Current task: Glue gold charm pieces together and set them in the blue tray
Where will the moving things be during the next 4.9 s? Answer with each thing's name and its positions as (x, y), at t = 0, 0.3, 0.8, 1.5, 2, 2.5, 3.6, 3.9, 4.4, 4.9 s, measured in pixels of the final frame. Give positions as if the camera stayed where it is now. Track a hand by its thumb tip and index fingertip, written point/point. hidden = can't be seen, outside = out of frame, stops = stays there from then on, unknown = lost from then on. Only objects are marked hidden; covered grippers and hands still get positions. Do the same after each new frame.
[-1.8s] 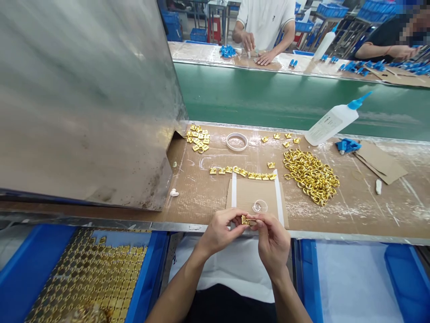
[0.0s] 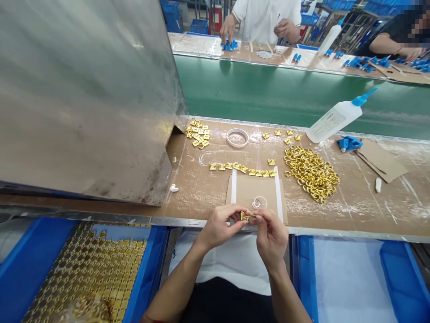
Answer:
thin wooden glue stick: (253, 215) (253, 216) (253, 215) (264, 202) (263, 203) (262, 201) (264, 200) (272, 206) (250, 214) (249, 214)
right hand: (258, 215)/(251, 215) (259, 215)/(251, 217) (262, 214)/(254, 215) (270, 203)/(264, 204) (267, 202)/(261, 202) (267, 202)/(261, 202) (273, 199)/(266, 198) (281, 206)/(274, 206) (258, 212)/(252, 212) (256, 213)/(250, 213)

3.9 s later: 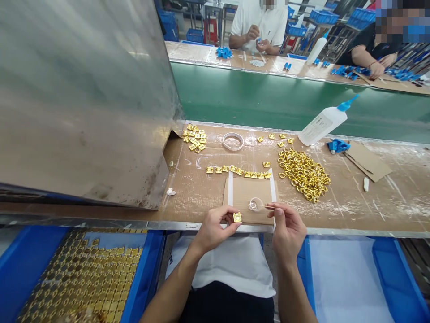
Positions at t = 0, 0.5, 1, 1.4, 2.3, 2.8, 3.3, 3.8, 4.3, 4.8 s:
thin wooden glue stick: (267, 206) (245, 214) stops
right hand: (275, 206)/(269, 206) (254, 212)/(248, 213) (252, 213)/(246, 214) (251, 213)/(245, 214) (251, 213)/(245, 214) (249, 216)/(243, 215) (249, 216)/(243, 215) (251, 214)/(245, 215) stops

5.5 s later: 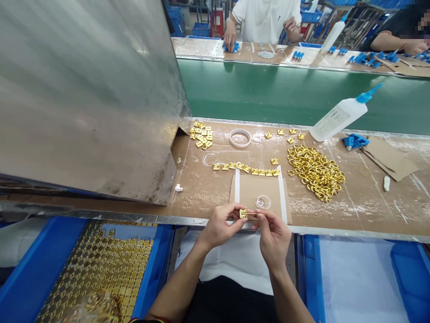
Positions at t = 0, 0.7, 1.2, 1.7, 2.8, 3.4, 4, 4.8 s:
thin wooden glue stick: (253, 214) (253, 214) (255, 215) (254, 214) (254, 215) (255, 215) (253, 215) (270, 206)
right hand: (259, 213)/(254, 213) (259, 212)/(253, 213) (261, 212)/(255, 214) (262, 212)/(255, 213) (262, 212)/(256, 213) (263, 212)/(256, 213) (260, 212)/(254, 213) (276, 207)/(270, 205)

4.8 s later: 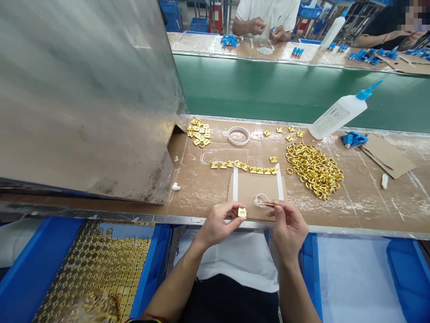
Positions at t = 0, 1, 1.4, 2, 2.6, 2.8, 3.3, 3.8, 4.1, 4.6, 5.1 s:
thin wooden glue stick: (268, 205) (265, 200) (275, 198) (253, 213) (250, 213) stops
right hand: (274, 205)/(268, 204) (271, 200)/(265, 201) (285, 199)/(279, 199) (264, 215)/(259, 215) (256, 215)/(251, 214) (255, 216)/(250, 215) stops

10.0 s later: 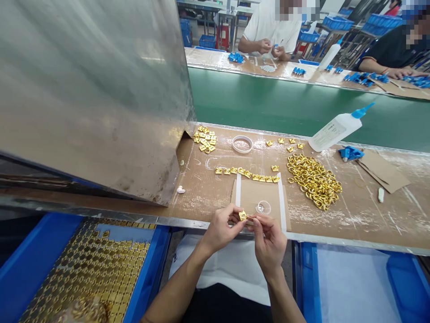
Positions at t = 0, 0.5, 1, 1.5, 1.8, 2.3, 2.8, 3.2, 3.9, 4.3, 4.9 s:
square gold charm: (243, 216) (243, 217) (243, 217) (244, 217) (244, 217) (244, 217) (244, 217) (244, 217) (243, 217) (242, 213) (222, 260)
thin wooden glue stick: (251, 218) (267, 213) (266, 206) (271, 208) (271, 218) (254, 219) (253, 218) (253, 219) (259, 218) (266, 207) (262, 210)
left hand: (247, 221)/(244, 216) (246, 222)/(244, 215) (246, 223)/(244, 217) (246, 223)/(245, 217) (247, 224)/(245, 217) (247, 224)/(246, 217) (247, 224)/(246, 218) (247, 224)/(246, 218) (247, 223)/(246, 216) (245, 218)/(245, 209) (226, 265)/(228, 252)
right hand: (255, 221)/(253, 221) (272, 215)/(269, 214) (270, 207)/(265, 208) (279, 208)/(273, 208) (279, 217)/(273, 217) (259, 218)/(254, 218) (259, 218)/(254, 219) (259, 219)/(254, 220) (269, 219)/(264, 219) (272, 207)/(270, 201) (230, 259)/(224, 270)

